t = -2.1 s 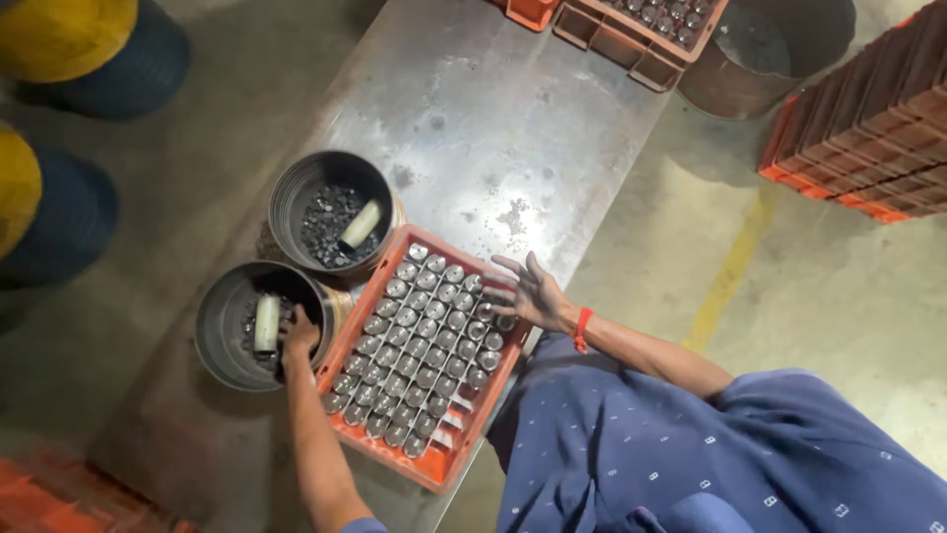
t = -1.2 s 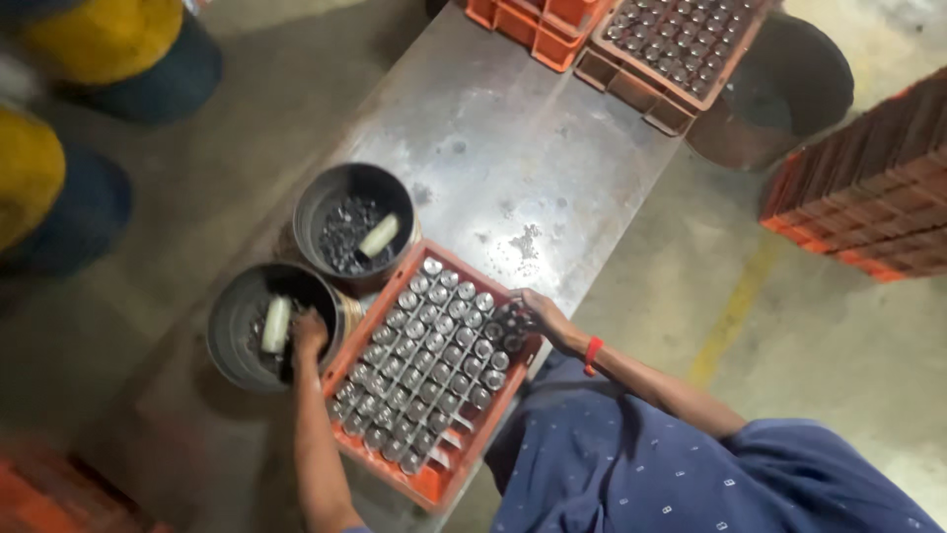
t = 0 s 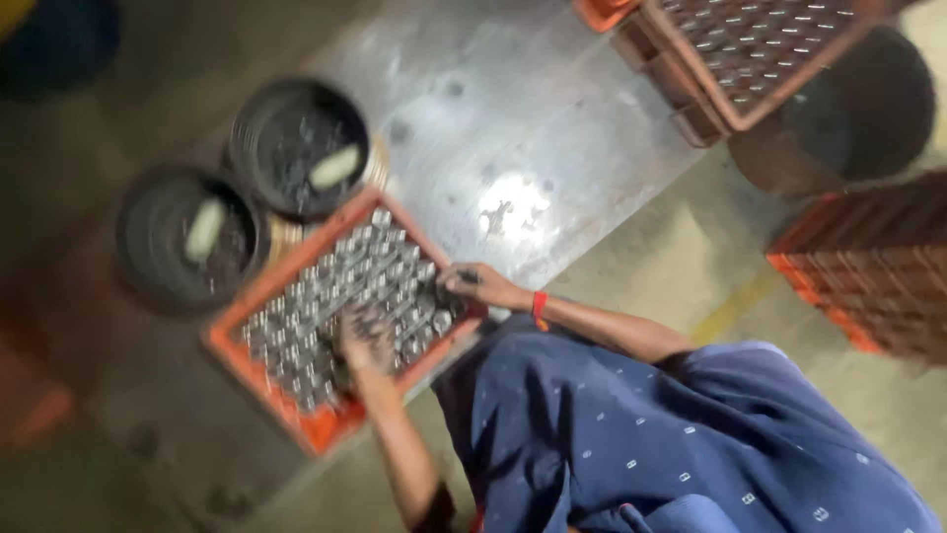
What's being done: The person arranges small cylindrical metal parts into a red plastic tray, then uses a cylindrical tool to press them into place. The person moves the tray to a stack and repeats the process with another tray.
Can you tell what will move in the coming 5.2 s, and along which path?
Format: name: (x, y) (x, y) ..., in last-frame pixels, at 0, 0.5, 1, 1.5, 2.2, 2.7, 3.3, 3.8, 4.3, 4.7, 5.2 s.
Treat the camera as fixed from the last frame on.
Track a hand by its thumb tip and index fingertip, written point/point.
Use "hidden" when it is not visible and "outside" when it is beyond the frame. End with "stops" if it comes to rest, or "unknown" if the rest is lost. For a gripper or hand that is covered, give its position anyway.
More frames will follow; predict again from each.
handful of small dark metal discs: (364, 323) (466, 350) (411, 361) (438, 335) (417, 353) (392, 381) (359, 389) (360, 383) (356, 380) (370, 395) (369, 396)
left hand: (347, 303)/(356, 297) (438, 327)/(465, 333) (389, 343)/(403, 342) (429, 317)/(427, 295) (401, 338)/(414, 338) (375, 365)/(378, 360) (348, 379)/(343, 364) (337, 376)/(343, 372) (330, 360)/(348, 364) (352, 376)/(362, 374) (350, 383)/(355, 367)
right hand: (443, 286)/(435, 281) (459, 343)/(445, 335) (459, 259)/(447, 251) (439, 318)/(432, 309) (460, 241)/(470, 232) (379, 345)/(378, 334) (338, 323)/(348, 320) (324, 330)/(305, 323) (338, 378)/(320, 366) (299, 324)/(303, 312) (297, 319)/(303, 296)

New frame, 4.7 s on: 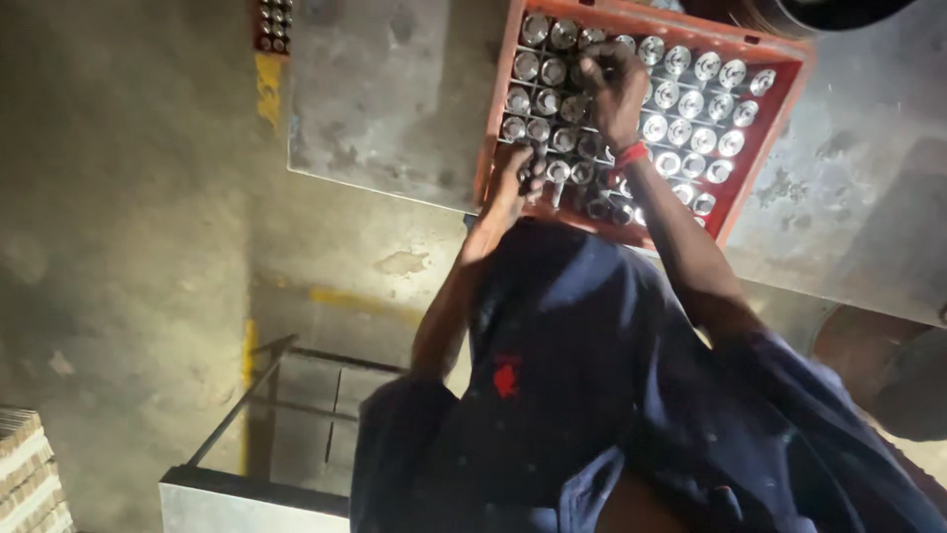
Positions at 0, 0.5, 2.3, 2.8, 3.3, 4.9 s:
left hand: (533, 142)/(541, 150) (531, 148)/(543, 138) (536, 139)/(547, 139) (539, 134)/(544, 125) (542, 141)/(547, 134) (485, 154)/(529, 130)

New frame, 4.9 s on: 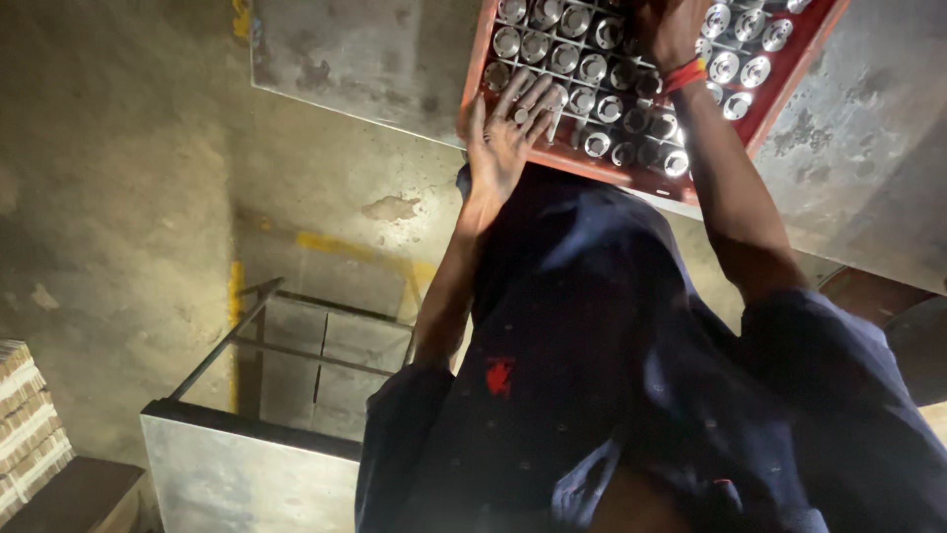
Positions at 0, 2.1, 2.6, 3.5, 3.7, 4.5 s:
handful of small dark metal discs: hidden hidden hidden (577, 146) (574, 137) (540, 109)
left hand: (474, 96)/(527, 70) (484, 96)/(524, 84) (463, 94)/(503, 77) (577, 105)/(615, 92) (567, 85)/(603, 82) (523, 72)/(564, 46)

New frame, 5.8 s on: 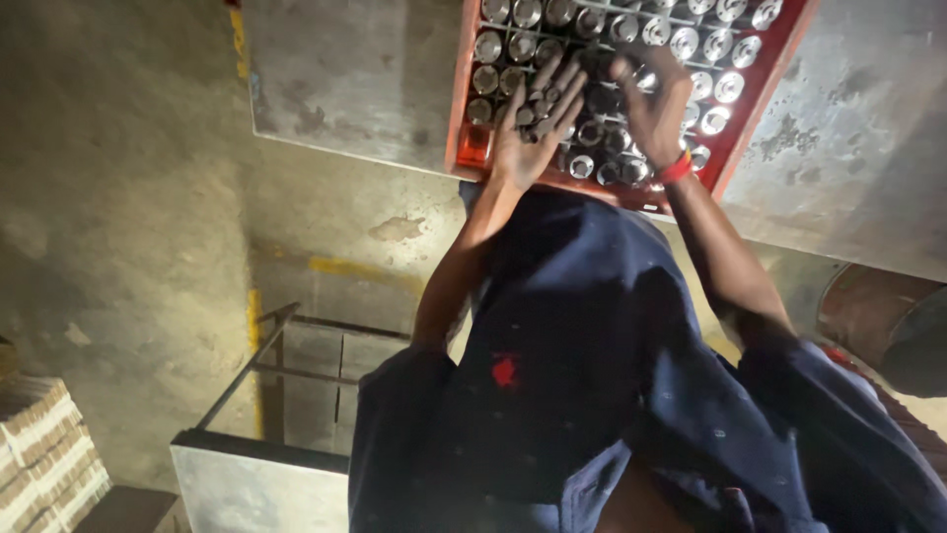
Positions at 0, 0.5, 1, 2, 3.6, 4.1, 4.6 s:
handful of small dark metal discs: (536, 113) (544, 127) (537, 135) (555, 141) (551, 138) (571, 147) (553, 142)
left hand: (520, 81)/(559, 54) (533, 88)/(563, 71) (532, 93)/(558, 91) (555, 99)/(577, 118) (565, 104)/(569, 114) (588, 110)/(585, 118) (556, 104)/(583, 99)
right hand: (614, 58)/(620, 43) (641, 21)/(647, 12) outside (640, 68)/(650, 57) unknown

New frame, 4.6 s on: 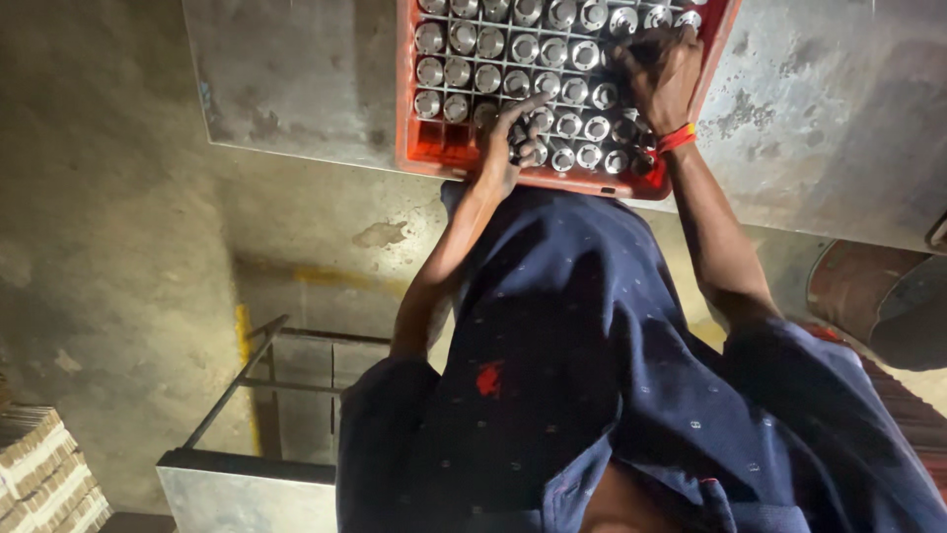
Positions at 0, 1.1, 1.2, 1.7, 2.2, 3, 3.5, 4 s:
handful of small dark metal discs: (519, 142) (531, 147) (538, 145) (515, 147) (522, 146) (531, 150) (538, 142) (532, 138)
left hand: (519, 103)/(547, 96) (536, 120)/(553, 98) (542, 123)/(550, 97) (505, 105)/(523, 117) (516, 108)/(541, 107) (540, 115)/(556, 109) (541, 103)/(560, 101) (526, 97)/(538, 113)
right hand: (618, 51)/(635, 46) (614, 35)/(621, 19) (577, 96)/(589, 59) outside outside (634, 58)/(638, 46) (610, 75)/(618, 73) unknown

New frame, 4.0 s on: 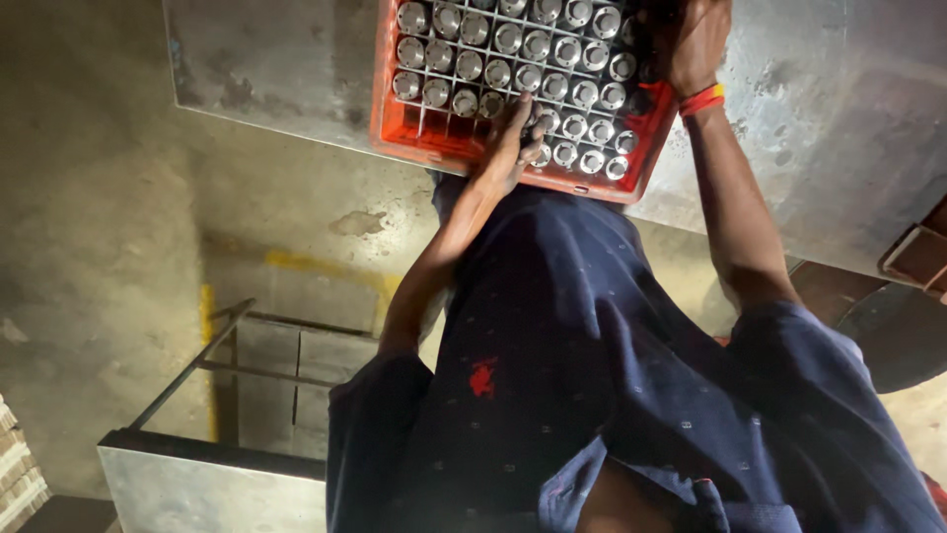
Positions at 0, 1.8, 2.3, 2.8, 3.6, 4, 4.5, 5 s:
handful of small dark metal discs: (528, 138) (521, 148) (550, 153) (523, 148) (532, 142) (549, 143) hidden hidden
left hand: (525, 96)/(536, 113) (515, 110)/(538, 120) (550, 122)/(557, 138) (533, 111)/(533, 129) (543, 122)/(550, 108) (554, 130)/(562, 108) (527, 122)/(531, 115) (502, 129)/(510, 125)

